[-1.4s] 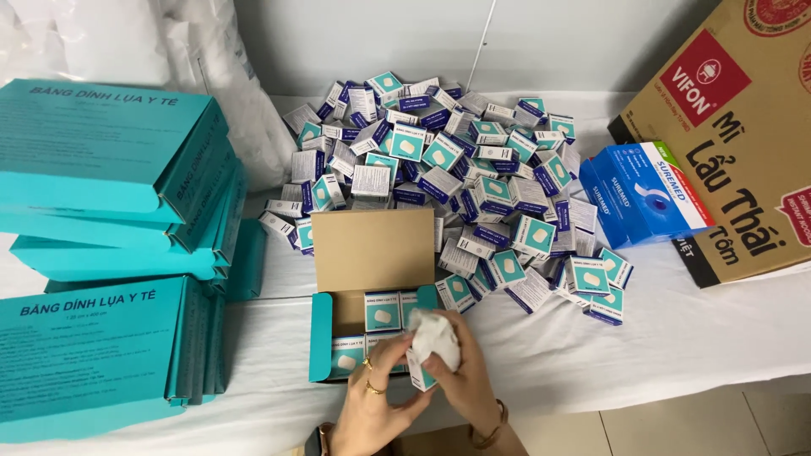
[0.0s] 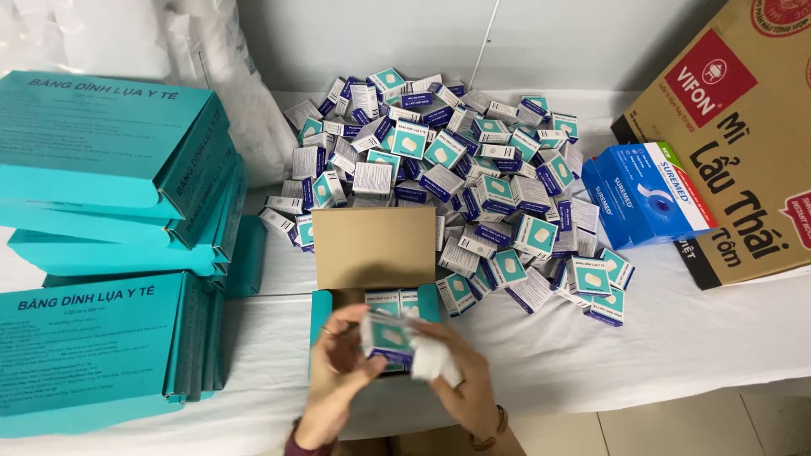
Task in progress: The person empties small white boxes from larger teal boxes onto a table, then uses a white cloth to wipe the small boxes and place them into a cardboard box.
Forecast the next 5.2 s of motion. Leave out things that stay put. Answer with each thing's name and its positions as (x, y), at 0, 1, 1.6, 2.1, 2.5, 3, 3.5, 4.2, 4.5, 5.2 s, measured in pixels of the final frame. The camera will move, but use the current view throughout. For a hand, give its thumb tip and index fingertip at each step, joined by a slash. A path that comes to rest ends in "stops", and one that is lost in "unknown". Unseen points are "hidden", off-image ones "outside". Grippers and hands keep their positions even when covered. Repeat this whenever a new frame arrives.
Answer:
white cloth: (433, 361) (356, 310) (350, 327) (405, 330) (413, 341) (380, 368) (436, 326) (461, 322) (414, 350) (488, 331)
small white and teal tape box: (389, 338) hidden (350, 302) stops
small white and teal tape box: (456, 294) (456, 294) (456, 294) (456, 294) (456, 294) (456, 294) (456, 294) (402, 331) (407, 340) (394, 315)
left hand: (385, 364)/(366, 312) (330, 331)/(309, 306) (332, 335)/(313, 309) (331, 339)/(333, 318) (335, 323)/(324, 316) (342, 315)/(322, 313) (348, 320)/(332, 291) (403, 360)/(410, 327) (409, 381)/(406, 332) (388, 345)/(385, 301)
right hand: (422, 365)/(420, 335) (343, 325)/(360, 293) (366, 332)/(352, 311) (405, 338)/(398, 312) (414, 351)/(408, 321) (386, 372)/(371, 344) (425, 338)/(431, 302) (461, 329)/(452, 310) (416, 354)/(425, 302) (484, 321)/(482, 306)

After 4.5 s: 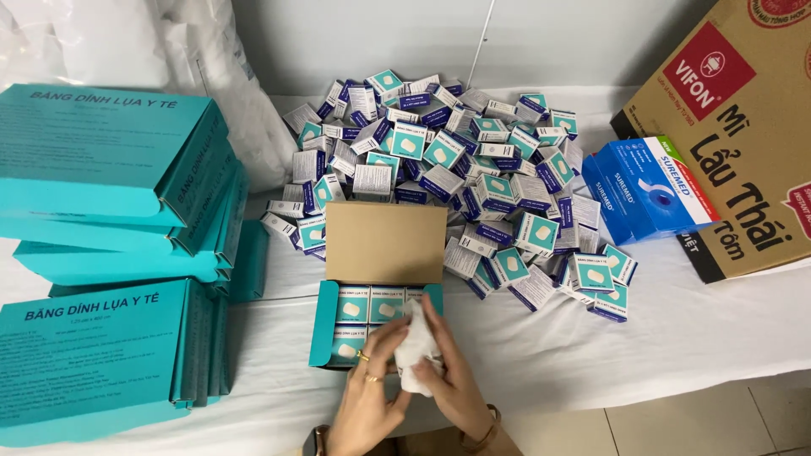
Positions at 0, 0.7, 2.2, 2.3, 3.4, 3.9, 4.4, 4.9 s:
white cloth: (416, 351) (490, 331) (511, 281) (501, 276) (468, 363) (503, 344) (481, 351) (496, 343)
small white and teal tape box: (408, 342) (395, 317) (390, 309) (390, 308) (393, 302) stops
small white and teal tape box: (509, 266) (509, 266) (509, 266) (512, 265) (441, 352) (391, 321) (402, 346) (396, 345)
left hand: (412, 383)/(408, 334) (390, 347)/(387, 303) (403, 323)/(390, 307) (403, 325)/(391, 310) (450, 368)/(430, 320) (399, 331)/(374, 302) (393, 336)/(378, 325) (410, 343)/(402, 326)
right hand: (418, 356)/(426, 303) (486, 321)/(484, 306) (500, 290)/(526, 261) (495, 285)/(523, 253) (478, 350)/(453, 328) (501, 331)/(493, 320) (478, 339)/(474, 330) (487, 338)/(491, 323)

